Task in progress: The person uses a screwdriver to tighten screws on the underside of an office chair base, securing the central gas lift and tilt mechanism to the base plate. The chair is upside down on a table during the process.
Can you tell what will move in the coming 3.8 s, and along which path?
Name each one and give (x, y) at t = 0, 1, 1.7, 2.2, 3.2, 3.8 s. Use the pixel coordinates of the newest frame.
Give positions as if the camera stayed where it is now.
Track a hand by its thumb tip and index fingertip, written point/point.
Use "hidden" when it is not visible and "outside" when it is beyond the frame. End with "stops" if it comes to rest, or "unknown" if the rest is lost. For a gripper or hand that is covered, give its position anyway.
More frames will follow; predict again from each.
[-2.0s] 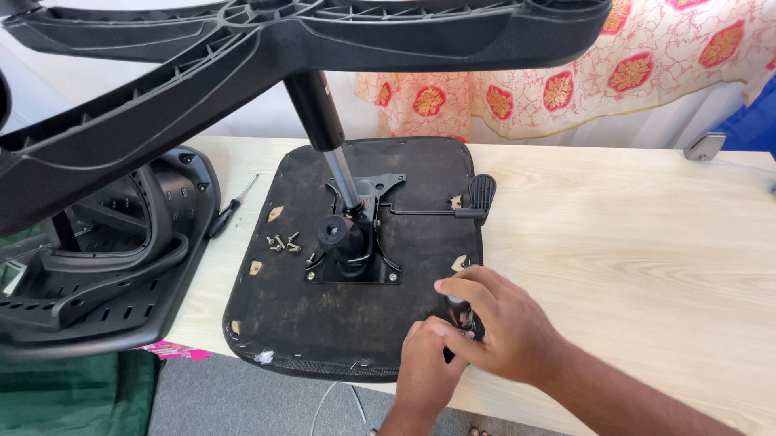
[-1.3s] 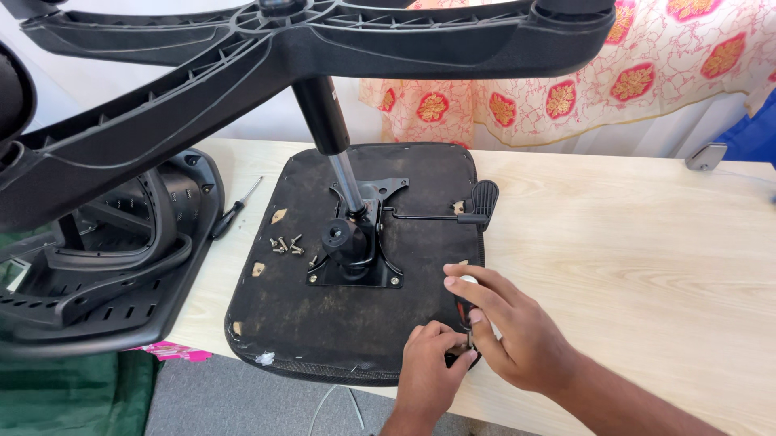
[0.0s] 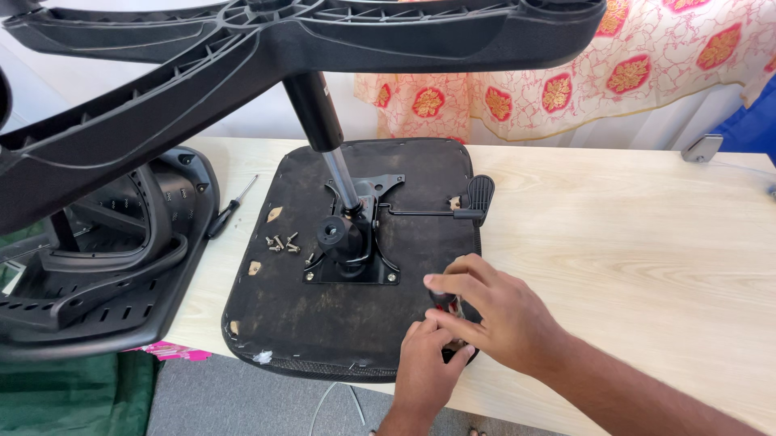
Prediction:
red and black screwdriver: (450, 308) (468, 306) (462, 310) (465, 311) (445, 306) (446, 304)
right hand: (436, 321)/(431, 283) (446, 318)/(458, 273) (447, 328)/(449, 276) (449, 315)/(451, 281) (448, 319)/(428, 285) (442, 321)/(442, 281)

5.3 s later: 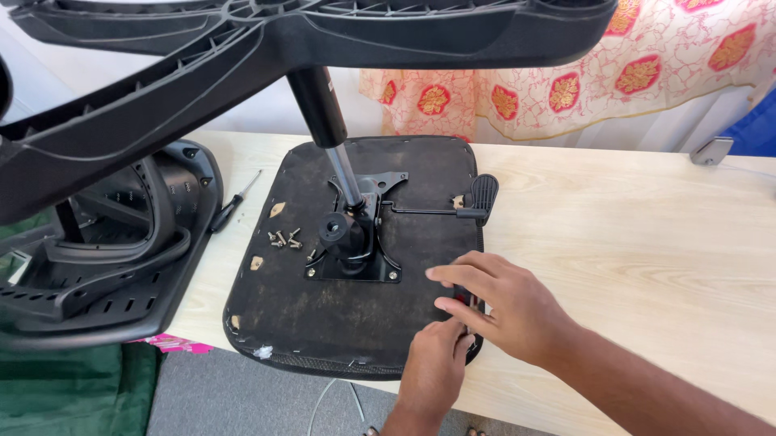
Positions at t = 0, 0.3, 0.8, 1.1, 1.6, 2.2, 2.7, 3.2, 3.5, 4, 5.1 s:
red and black screwdriver: (463, 299) (459, 298) (465, 303) (460, 303) (473, 304) (484, 302) (482, 309) (491, 308) (496, 313) (511, 294) (542, 332)
left hand: (473, 338)/(467, 333) (474, 348)/(467, 334) (473, 348)/(467, 341) (470, 349)/(467, 342) (471, 350)/(468, 336) (459, 343)/(465, 330) (458, 340)/(463, 329) (458, 341)/(464, 330) (460, 339)/(464, 330) (364, 288)/(366, 277) (304, 242)/(305, 244)
right hand: (448, 309)/(436, 274) (462, 308)/(432, 278) (461, 311)/(444, 278) (460, 314)/(437, 273) (471, 312)/(455, 280) (460, 304)/(466, 264) (455, 313)/(462, 274) (483, 314)/(485, 280) (470, 315)/(486, 264) (490, 295)/(520, 236) (540, 311)/(576, 284)

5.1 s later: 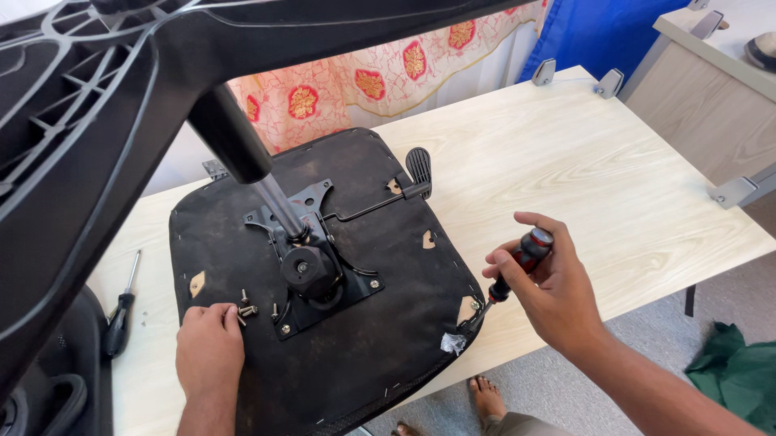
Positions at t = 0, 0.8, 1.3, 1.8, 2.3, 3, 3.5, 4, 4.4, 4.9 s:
red and black screwdriver: (510, 275) (461, 244) (449, 216) (449, 217) (448, 221) (457, 246) (463, 251) (466, 274) (462, 282) (464, 338)
black office chair seat with wheeled base: (315, 259) (315, 259) (302, 259) (294, 263) (294, 257) (295, 259) (293, 256) (297, 247) (289, 255) (294, 277)
left hand: (230, 308)/(231, 310) (254, 358)/(263, 348) (336, 365)/(349, 371) (343, 364)/(363, 390) (345, 360)/(357, 393) (348, 363)/(359, 390) (332, 366)/(343, 390) (308, 370)/(314, 400) (303, 375)/(308, 402) (255, 386)/(249, 414)
right hand: (502, 257)/(516, 222) (447, 236)/(446, 197) (412, 215)/(410, 198) (396, 187)/(403, 187) (398, 185)/(405, 185) (397, 217)/(414, 232) (398, 228)/(412, 242) (401, 243)/(425, 261) (398, 249)/(426, 270) (398, 299)/(426, 324)

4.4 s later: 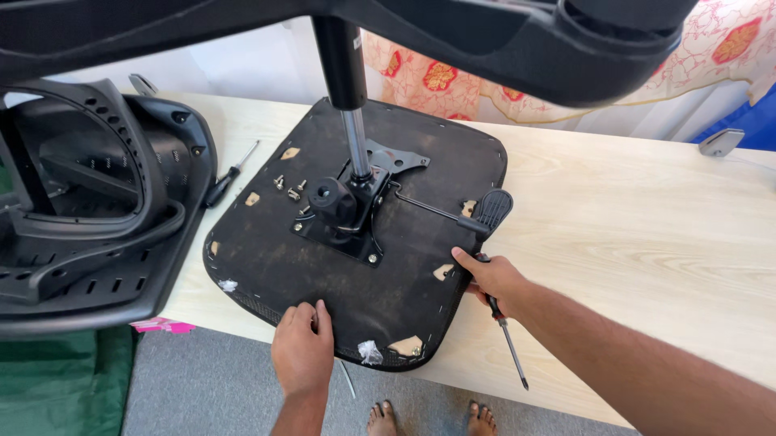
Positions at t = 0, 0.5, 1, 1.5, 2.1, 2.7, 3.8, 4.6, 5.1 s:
red and black screwdriver: (497, 312) (470, 362) (501, 355) (518, 305) (507, 294) (501, 294) (513, 338) (501, 357) (502, 356)
black office chair seat with wheeled base: (358, 205) (353, 225) (345, 221) (348, 225) (340, 203) (332, 198) (368, 205) stops
left hand: (321, 305)/(314, 328) (285, 292)/(271, 310) (269, 267)/(279, 306) (141, 169)/(191, 136) (161, 174)/(123, 166) outside (283, 294)/(252, 311) (281, 267)/(255, 288) (263, 296)/(255, 312)
right hand: (454, 251)/(469, 284) (430, 293)/(443, 329) (454, 307)/(462, 289) (487, 255)/(492, 236) (468, 232)/(487, 262) (471, 232)/(490, 258) (491, 263)/(505, 292) (487, 276)/(493, 310) (485, 274)/(498, 308)

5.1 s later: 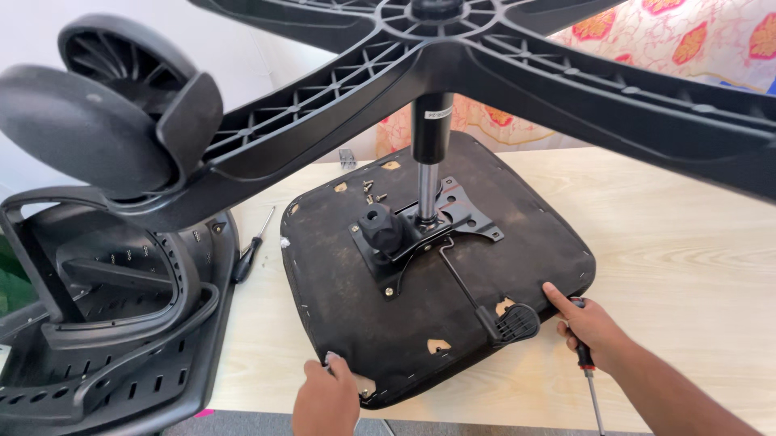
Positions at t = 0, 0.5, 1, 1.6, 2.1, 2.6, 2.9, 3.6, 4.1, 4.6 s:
red and black screwdriver: (586, 360) (583, 356) (593, 375) (544, 344) (502, 326) (486, 316) (471, 325) (478, 317) (463, 322) (464, 321)
black office chair seat with wheeled base: (424, 240) (431, 241) (441, 242) (426, 261) stops
silver screw: hidden hidden hidden (435, 338) (448, 347) (451, 358) (447, 352) stops
left hand: (333, 357)/(325, 374) (342, 393)/(355, 387) (402, 359)/(383, 335) (437, 342)/(433, 318) (447, 352)/(450, 327) (453, 362)/(451, 339) (450, 357)/(444, 337) stops
right hand: (545, 286)/(565, 314) (538, 285)/(547, 318) (568, 292)/(579, 308) (559, 270)/(557, 271) (522, 260)/(517, 265) (505, 257)/(498, 262) (480, 274)/(471, 280) (491, 269)/(479, 278) (463, 274)/(455, 284) (461, 278)/(455, 289)

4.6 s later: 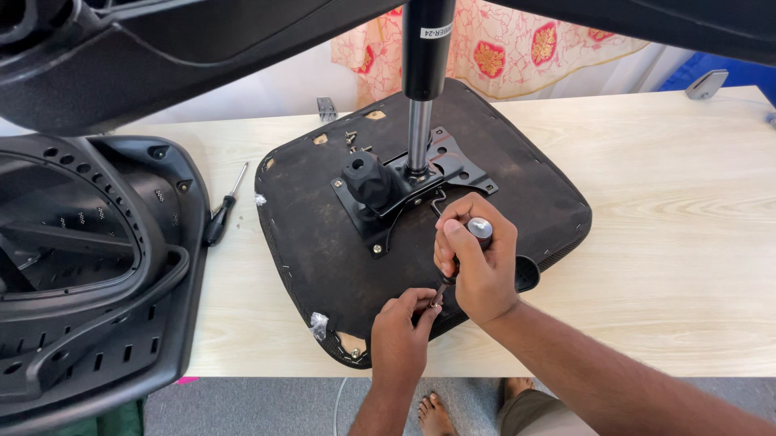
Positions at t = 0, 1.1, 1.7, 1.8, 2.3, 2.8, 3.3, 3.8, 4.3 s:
red and black screwdriver: (452, 266) (455, 253) (451, 255) (451, 255) (446, 263) (446, 260) (441, 258) (445, 256) (423, 269)
right hand: (449, 221)/(443, 233) (440, 215)/(436, 229) (432, 221)/(433, 240) (434, 219)/(433, 244) (443, 222)/(437, 248) (447, 219)/(440, 244) (455, 243)/(425, 220) (430, 260)/(436, 213) (396, 281)/(398, 228)

